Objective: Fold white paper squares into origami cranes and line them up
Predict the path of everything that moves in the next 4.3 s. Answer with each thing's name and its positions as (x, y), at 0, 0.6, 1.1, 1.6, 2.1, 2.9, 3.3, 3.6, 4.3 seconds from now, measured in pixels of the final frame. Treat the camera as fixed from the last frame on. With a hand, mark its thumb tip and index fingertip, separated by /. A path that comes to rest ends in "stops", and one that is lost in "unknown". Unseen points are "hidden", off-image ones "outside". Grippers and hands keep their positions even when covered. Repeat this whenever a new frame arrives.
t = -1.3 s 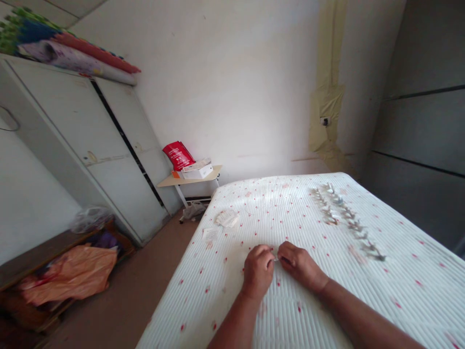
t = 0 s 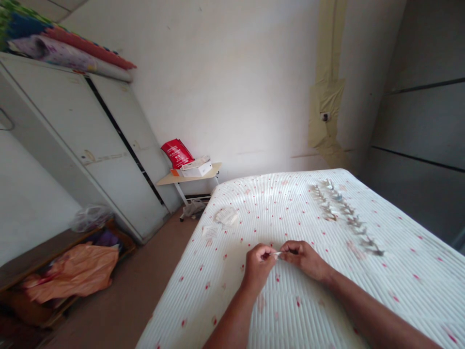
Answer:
left hand: (274, 256)/(277, 257) (278, 252)/(277, 251) (274, 247)/(274, 253) (272, 244)/(271, 248) (276, 249)/(275, 252) (275, 251)/(276, 255) (276, 252)/(278, 259) stops
right hand: (280, 255)/(281, 259) (280, 253)/(284, 259) (281, 253)/(286, 260) (287, 247)/(284, 244) (282, 246)/(284, 254) (283, 249)/(284, 257) (283, 253)/(284, 260) (284, 255)/(284, 259) (283, 258)/(290, 265)

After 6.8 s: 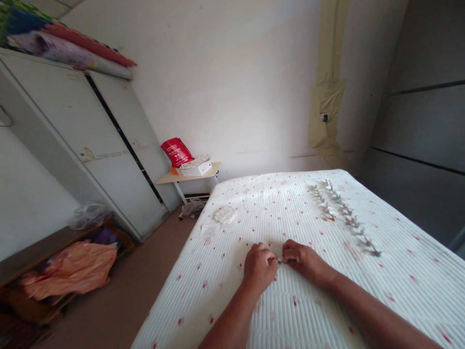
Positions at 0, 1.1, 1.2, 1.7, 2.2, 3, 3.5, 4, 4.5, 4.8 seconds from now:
left hand: (272, 260)/(276, 262) (275, 263)/(275, 258) (275, 263)/(275, 257) (278, 263)/(275, 259) (279, 265)/(283, 268) (276, 271)/(282, 267) (263, 262)/(265, 262) (272, 259)/(268, 256) (268, 258)/(267, 256) (274, 263)/(269, 257)
right hand: (289, 261)/(284, 269) (287, 259)/(284, 260) (290, 259)/(286, 261) (286, 254)/(285, 255) (289, 253)/(287, 255) (287, 255)/(284, 259) stops

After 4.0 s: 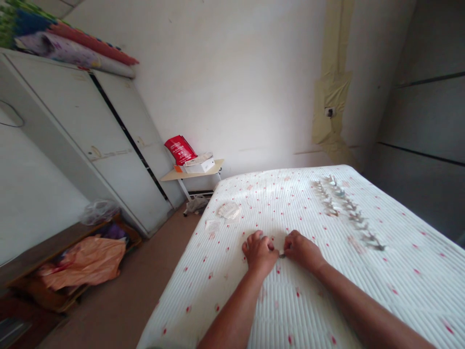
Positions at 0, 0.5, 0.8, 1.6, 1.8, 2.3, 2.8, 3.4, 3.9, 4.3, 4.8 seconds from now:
partly folded white origami paper: (281, 253) (280, 253) (279, 253) (276, 245) (274, 241) (280, 241) (280, 244) (281, 246) (281, 251) (278, 248) (275, 243)
left hand: (275, 253)/(271, 250) (271, 252)/(270, 250) (277, 257)/(272, 251) (272, 247)/(272, 246) (272, 244)/(268, 243) (281, 250)/(279, 257) (282, 251)/(281, 260) (281, 250)/(280, 260) (278, 249)/(275, 259) (277, 246)/(274, 257) (274, 243)/(274, 253)
right hand: (289, 250)/(288, 253) (290, 250)/(287, 253) (290, 250)/(288, 252) (292, 248)/(286, 245) (282, 246)/(280, 246) (282, 241)/(284, 246) (282, 240)/(283, 247) (281, 242)/(284, 250) (279, 239)/(286, 250) (280, 236)/(284, 248) (278, 243)/(282, 249)

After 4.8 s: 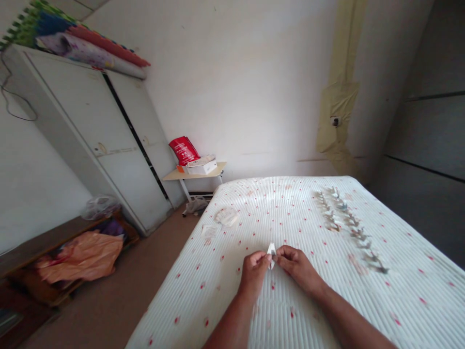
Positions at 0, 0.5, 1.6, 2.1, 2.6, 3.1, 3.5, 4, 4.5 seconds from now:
left hand: (271, 255)/(271, 266) (273, 261)/(271, 270) (266, 254)/(263, 265) (269, 256)/(270, 261) (269, 258)/(269, 264) (272, 263)/(271, 259) (272, 262)/(270, 254) (271, 260)/(270, 260) (270, 262)/(267, 264)
right hand: (275, 256)/(278, 263) (275, 255)/(279, 263) (278, 250)/(279, 253) (275, 257)/(276, 256) (276, 259)/(276, 251) (274, 260)/(275, 257) (274, 260)/(275, 260) stops

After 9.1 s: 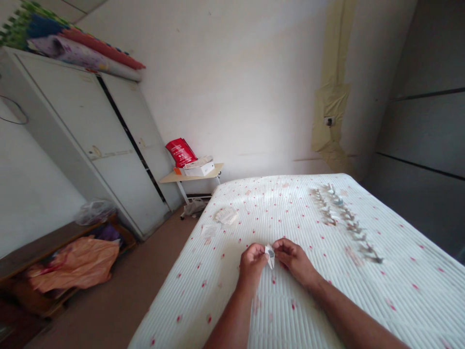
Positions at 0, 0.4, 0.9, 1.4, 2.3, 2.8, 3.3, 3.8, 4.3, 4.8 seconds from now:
left hand: (268, 256)/(266, 255) (267, 253)/(266, 253) (269, 254)/(266, 245) (265, 261)/(271, 252) (267, 265)/(272, 263) (266, 265)/(272, 264) (265, 263)/(271, 265) (264, 263)/(270, 265) (264, 261)/(269, 264) (263, 261)/(269, 261)
right hand: (274, 252)/(275, 254) (275, 255)/(274, 256) (275, 252)/(273, 242) (282, 259)/(277, 259) (279, 261)/(272, 264) (276, 260)/(277, 265) (276, 260)/(276, 266) (277, 258)/(276, 265) (279, 256)/(277, 261) (280, 257)/(277, 258)

